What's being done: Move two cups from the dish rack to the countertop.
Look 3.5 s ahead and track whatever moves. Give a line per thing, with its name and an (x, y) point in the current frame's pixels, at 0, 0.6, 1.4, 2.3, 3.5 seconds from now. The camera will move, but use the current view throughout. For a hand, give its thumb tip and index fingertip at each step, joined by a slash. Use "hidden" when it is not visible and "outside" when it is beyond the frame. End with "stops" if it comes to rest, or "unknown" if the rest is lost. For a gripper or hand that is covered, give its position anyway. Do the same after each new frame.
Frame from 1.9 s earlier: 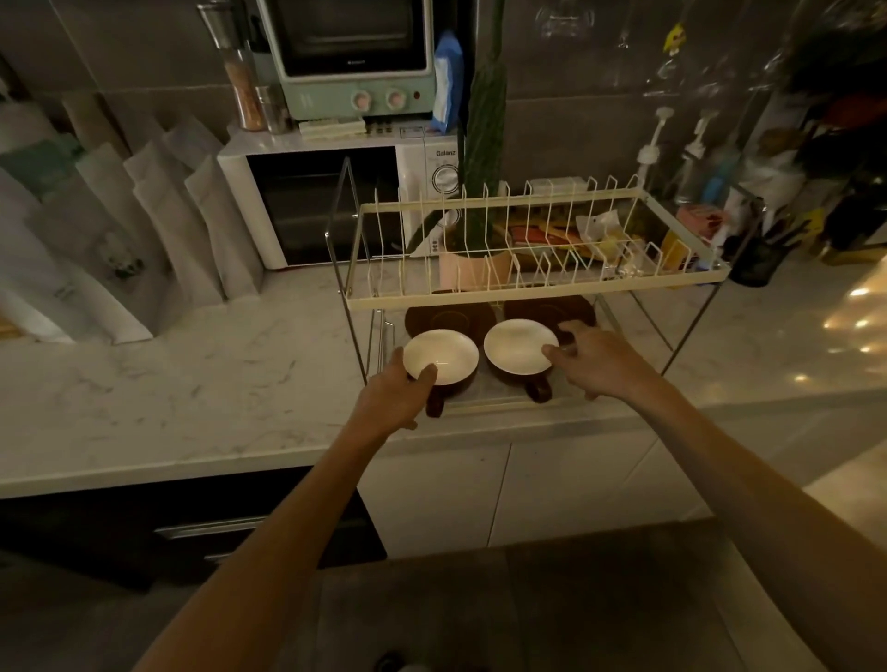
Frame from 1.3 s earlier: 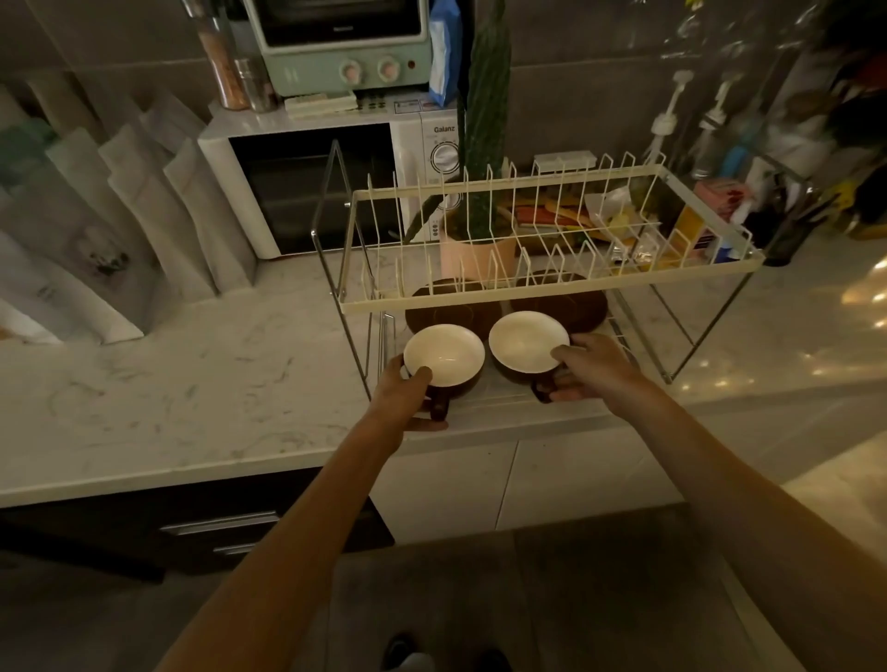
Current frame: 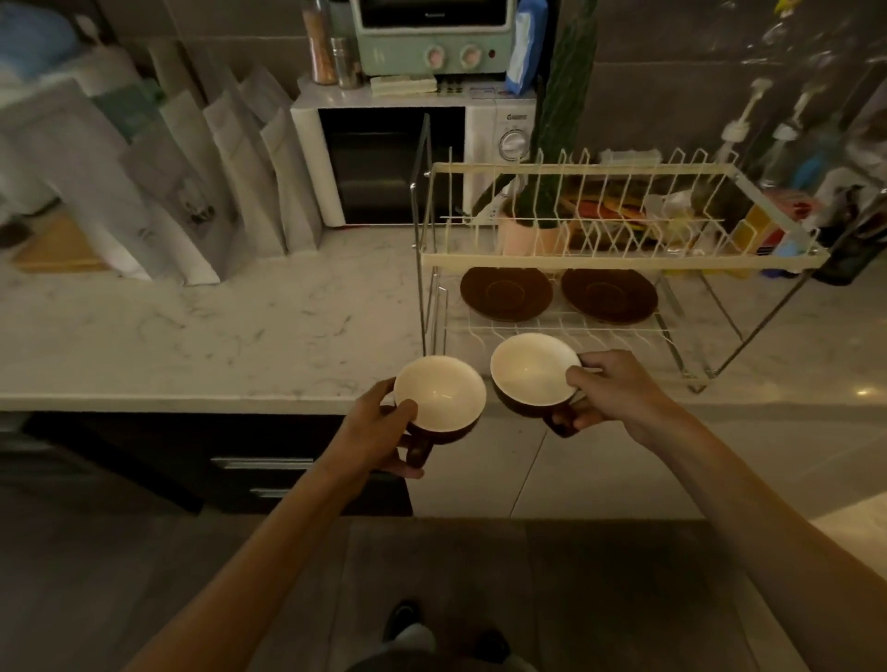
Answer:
brown cup with white inside: (439, 398) (299, 398) (171, 339) (146, 333) (150, 337)
brown cup with white inside: (535, 374) (406, 383) (274, 319) (222, 305) (222, 305)
left hand: (416, 403)/(406, 375) (276, 411)/(269, 390) (156, 353)/(141, 349) (136, 349)/(119, 347) (235, 351)/(245, 324)
right hand: (570, 380)/(561, 364) (439, 379)/(433, 368) (295, 319)/(303, 316) (245, 305)/(249, 307) (274, 333)/(285, 315)

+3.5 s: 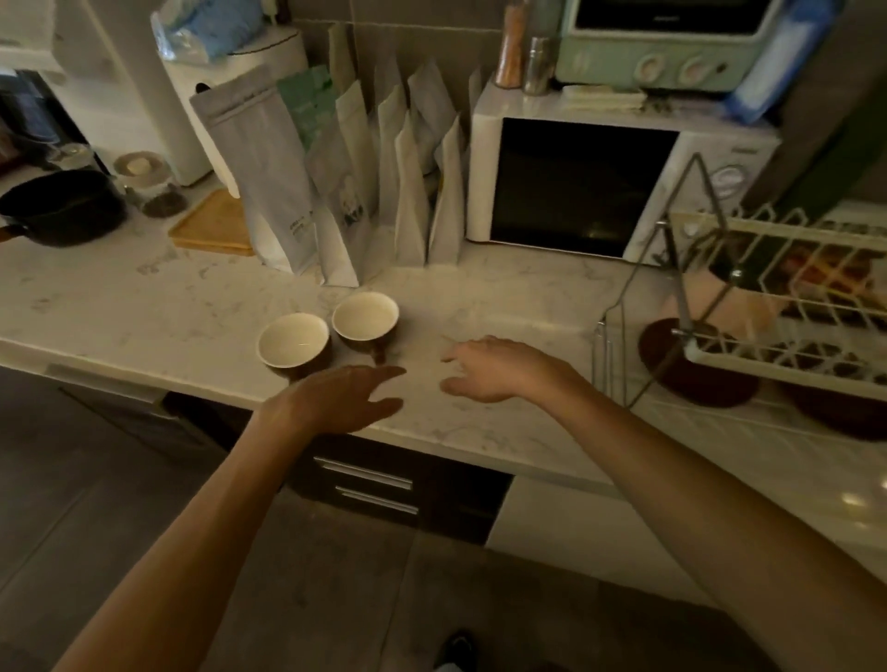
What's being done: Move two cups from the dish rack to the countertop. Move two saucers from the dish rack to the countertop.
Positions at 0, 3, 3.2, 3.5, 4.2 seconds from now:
brown saucer: (697, 363) hidden (692, 381) (700, 413) (663, 495)

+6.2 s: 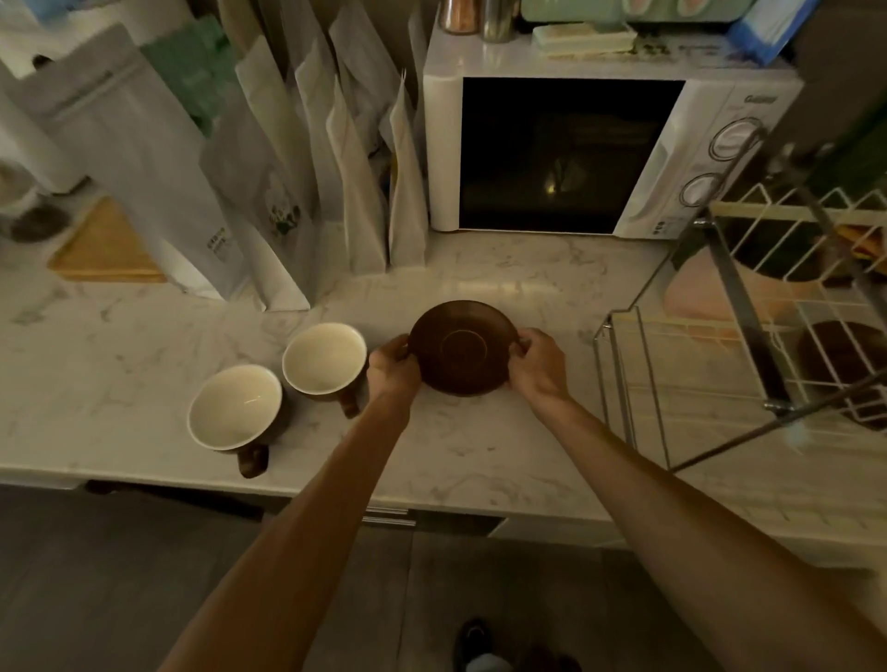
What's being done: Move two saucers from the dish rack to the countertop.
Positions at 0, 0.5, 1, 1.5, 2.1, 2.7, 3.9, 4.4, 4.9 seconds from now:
brown saucer: (848, 371) (848, 371) (848, 371) (848, 371) (848, 371) (848, 371) hidden hidden (825, 397)
left hand: (413, 359)/(424, 342) (410, 353)/(422, 334) (413, 346)/(405, 328) (450, 387)/(437, 362) (551, 568)/(538, 499) (886, 629)/(823, 534) unknown
right hand: (516, 344)/(510, 338) (515, 333)/(508, 328) (513, 332)/(511, 329) (510, 356)/(504, 340) (599, 563)/(564, 502) outside unknown

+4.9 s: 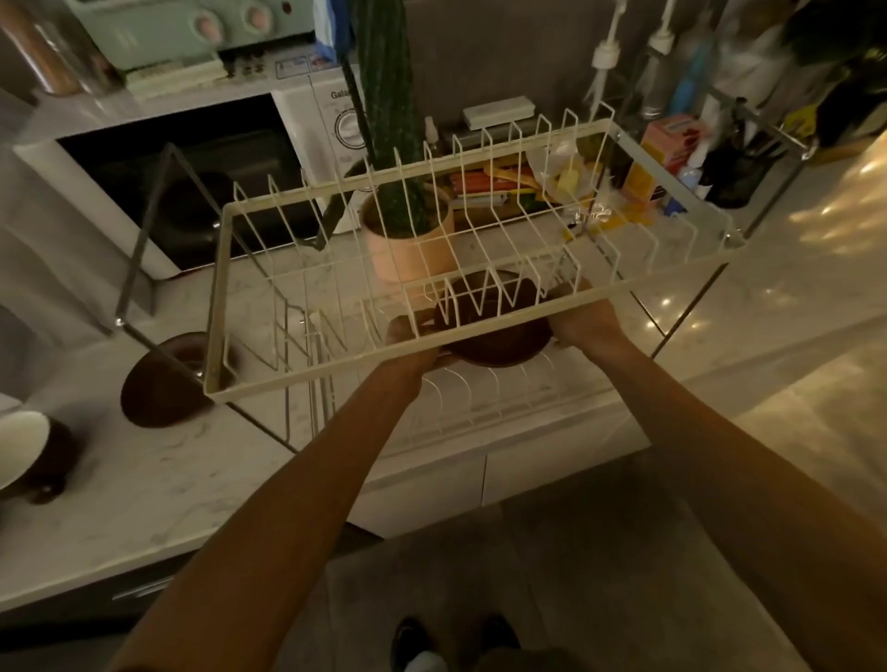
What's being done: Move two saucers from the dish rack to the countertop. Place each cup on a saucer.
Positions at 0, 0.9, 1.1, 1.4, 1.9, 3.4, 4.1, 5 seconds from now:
brown cup with white inside: (15, 454) (15, 454) (15, 454) (15, 454) (15, 454) (15, 454) (15, 454) (18, 428)
brown saucer: (493, 319) (418, 469) (383, 515) (307, 559) (199, 541) (187, 482) stops
left hand: (448, 328)/(452, 321) (344, 503)/(351, 466) (306, 556)/(312, 519) (228, 611)/(241, 572) (106, 592)/(116, 548) outside outside/(4, 482) outside
right hand: (546, 300)/(546, 308) (474, 455)/(481, 464) (439, 497)/(446, 501) (359, 532)/(370, 537) (247, 506)/(257, 515) (116, 415)/(156, 413) (14, 424)/(54, 403) (52, 413)/(51, 411)

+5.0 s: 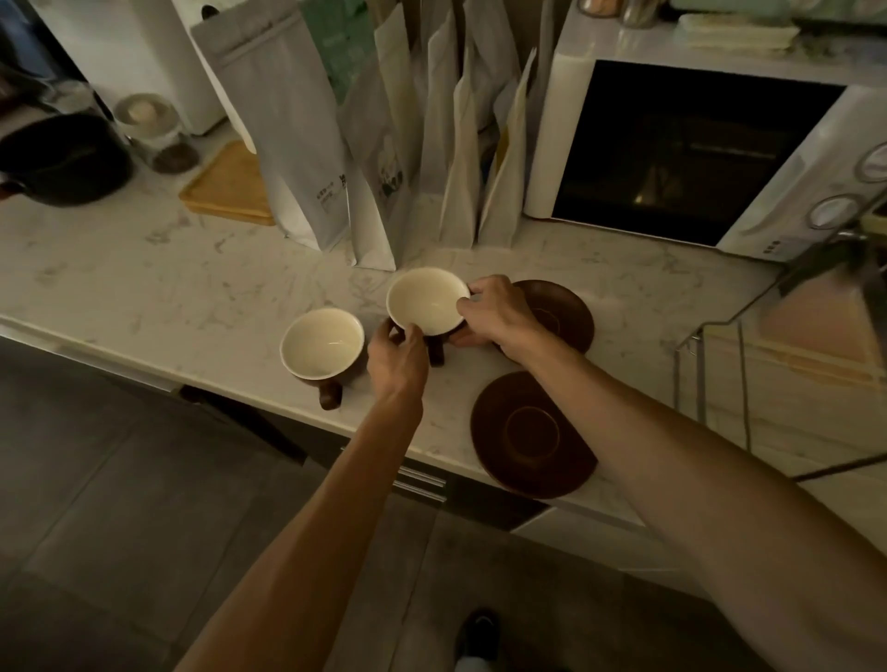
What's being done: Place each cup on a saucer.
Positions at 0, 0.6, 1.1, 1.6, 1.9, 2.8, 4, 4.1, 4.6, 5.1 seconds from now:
brown cup with white inside: (324, 348) (324, 348) (324, 348) (324, 348) (324, 348) (324, 348) (325, 347) (326, 348) (356, 345) (458, 373)
brown cup with white inside: (428, 305) (533, 296) (548, 305) (545, 303) (545, 306) hidden (546, 309) stops
left hand: (414, 323)/(400, 313) (507, 307)/(493, 303) (525, 314)/(516, 312) (522, 314)/(508, 312) (520, 315)/(506, 312) (466, 323)/(462, 295) (293, 356)/(290, 346) (294, 356)/(291, 346) (323, 350)/(320, 335) (420, 378)/(417, 357)
right hand: (463, 309)/(456, 304) (566, 304)/(563, 300) (578, 313)/(576, 309) (576, 313)/(573, 306) (578, 315)/(572, 312) (506, 284)/(511, 262) (356, 332)/(355, 333) (358, 334)/(355, 337) (393, 336)/(390, 333) (499, 369)/(493, 360)

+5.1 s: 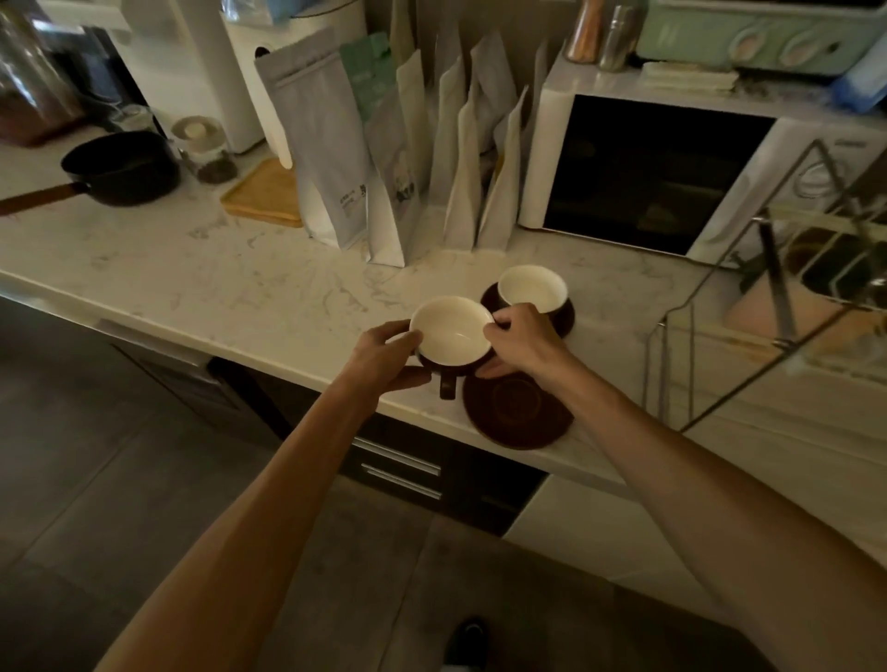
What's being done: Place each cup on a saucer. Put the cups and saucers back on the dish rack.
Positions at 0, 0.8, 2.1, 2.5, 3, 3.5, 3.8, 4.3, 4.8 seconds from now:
brown cup with white inside: (452, 337) (524, 376) (522, 383) (521, 384) (521, 383) (525, 403) (542, 449) (666, 546) (850, 567)
brown saucer: (517, 402) (517, 402) (517, 402) (517, 402) (513, 411) (514, 433) (528, 477) (632, 569) (779, 579)
left hand: (419, 337)/(418, 324) (494, 379)/(489, 361) (461, 362)/(447, 345) (477, 368)/(463, 371) (488, 377)/(483, 369) (489, 399)/(484, 387) (504, 445)/(493, 427) (625, 543)/(602, 505) (788, 544)/(764, 508)
right hand: (486, 333)/(482, 329) (557, 376)/(552, 374) (581, 356)/(588, 358) (561, 369)/(566, 363) (554, 376)/(554, 364) (562, 399)/(559, 385) (586, 448)/(577, 428) (723, 549)/(705, 514) outside

